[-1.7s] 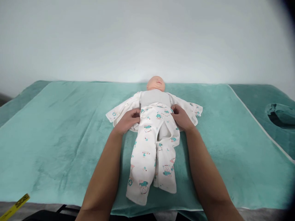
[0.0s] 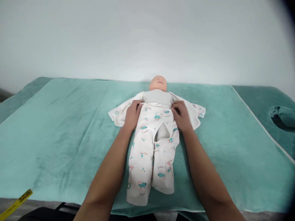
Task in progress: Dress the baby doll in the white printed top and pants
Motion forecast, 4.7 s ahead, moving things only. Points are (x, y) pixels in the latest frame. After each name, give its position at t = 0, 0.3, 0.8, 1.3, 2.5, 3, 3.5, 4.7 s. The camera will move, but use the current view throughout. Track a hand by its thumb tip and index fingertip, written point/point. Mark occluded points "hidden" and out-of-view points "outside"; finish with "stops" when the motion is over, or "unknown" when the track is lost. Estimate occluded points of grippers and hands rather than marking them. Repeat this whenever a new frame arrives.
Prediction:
white printed baby pants: (153, 146) (152, 144) (158, 138) (158, 136) (157, 138) (157, 135) (154, 134) (154, 135)
baby doll: (158, 90) (158, 90) (158, 90) (158, 90) (158, 84) (157, 84) (157, 87) (158, 87)
left hand: (142, 104)/(142, 104) (142, 100)/(142, 102) (140, 100)/(141, 102) (141, 101)/(141, 102) (149, 108)/(148, 107) (148, 107)/(147, 105) (145, 122)/(146, 121) (149, 133)/(150, 130)
right hand: (172, 109)/(172, 111) (169, 109)/(172, 111) (171, 98)/(173, 102) (166, 94)/(170, 97) (168, 112)/(166, 107) (170, 109)/(168, 110) (171, 129)/(166, 125) (175, 138)/(170, 138)

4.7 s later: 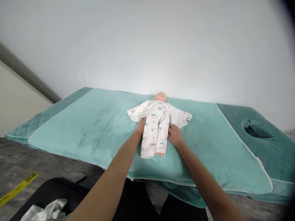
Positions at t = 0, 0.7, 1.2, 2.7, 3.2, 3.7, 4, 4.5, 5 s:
white printed baby pants: (155, 129) (155, 130) (154, 130) (155, 139) (158, 141) (155, 143) stops
white printed baby top: (141, 111) (141, 111) (141, 111) (141, 111) (141, 111) (141, 111) (141, 111) (155, 117) (156, 117)
left hand: (152, 125)/(153, 124) (146, 133)/(147, 132) (149, 134)/(152, 131) (135, 119)/(134, 117) stops
right hand: (169, 131)/(166, 131) (170, 133)/(166, 134) (166, 136)/(162, 136) (159, 155)/(161, 147) (178, 160)/(176, 160) (166, 159)/(164, 158) (154, 134)/(150, 128) (148, 107)/(151, 106) (151, 109)/(151, 108)

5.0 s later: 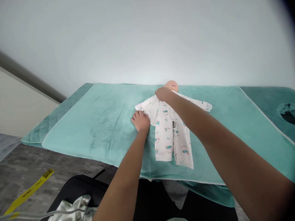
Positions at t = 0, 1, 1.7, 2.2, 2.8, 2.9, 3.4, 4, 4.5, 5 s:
white printed baby top: (167, 109) (171, 106) (169, 101) (171, 99) (171, 96) (171, 97) (170, 95) (172, 96) (172, 93) (172, 91)
left hand: (144, 115)/(143, 113) (166, 121)/(171, 122) (167, 92)/(168, 91) (170, 94)/(171, 95) (170, 93)/(172, 93) (170, 93)/(172, 94) (170, 92)/(171, 92) (171, 92)/(171, 93) (171, 91)/(171, 93) (170, 94)/(171, 92)
right hand: (161, 100)/(160, 99) (173, 91)/(169, 92) (168, 96)/(173, 96) (177, 92)/(176, 94) (175, 93)/(174, 93) (175, 93)/(174, 93) (174, 93)/(174, 93) (174, 94)/(173, 94) (173, 95)/(170, 95) (172, 95)/(170, 96)

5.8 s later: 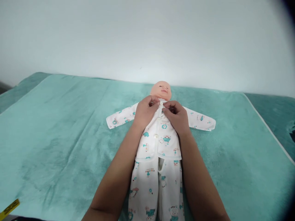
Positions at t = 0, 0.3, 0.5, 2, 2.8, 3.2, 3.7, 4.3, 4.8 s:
white printed baby top: (160, 130) (159, 131) (158, 132) (154, 130) (157, 130) stops
left hand: (158, 103)/(159, 102) (158, 108)/(158, 110) (157, 117)/(157, 120) (151, 115)/(149, 116) (156, 118)/(156, 117) (156, 122)/(159, 122) (155, 124)/(157, 123) (159, 125)/(159, 123) (158, 122)/(158, 121)
right hand: (165, 108)/(166, 107) (164, 108)/(168, 109) (161, 116)/(166, 119) (160, 125)/(161, 119) (166, 122)/(167, 128) (157, 120)/(162, 125) (156, 119)/(160, 123) (163, 124)/(163, 121) (161, 126)/(162, 121)

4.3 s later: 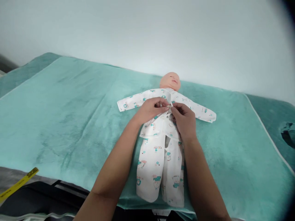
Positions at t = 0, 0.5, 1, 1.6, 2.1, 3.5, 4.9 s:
right hand: (172, 108)/(172, 106) (170, 109)/(171, 107) (168, 112)/(170, 104) (169, 112)/(172, 98) (172, 108)/(171, 107) (172, 110)/(171, 107) (173, 107)/(172, 108)

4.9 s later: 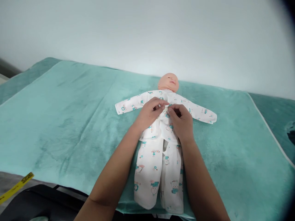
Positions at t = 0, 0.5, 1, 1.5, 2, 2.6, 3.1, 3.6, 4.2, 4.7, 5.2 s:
left hand: (164, 107)/(169, 105) (160, 108)/(165, 110) (157, 113)/(164, 115) (159, 116)/(165, 117) (165, 124)/(165, 122) (164, 122)/(165, 122) (166, 122)/(166, 122) (166, 122)/(166, 121) (167, 120)/(164, 119) (163, 122)/(163, 119) (160, 121)/(161, 116)
right hand: (171, 110)/(169, 110) (171, 109)/(170, 109) (166, 114)/(170, 119) (163, 125)/(165, 123) (169, 124)/(176, 132) (167, 122)/(172, 133) (167, 122)/(168, 134) (167, 126)/(167, 129) (163, 124)/(168, 128) (163, 126)/(168, 127) (164, 122)/(166, 123)

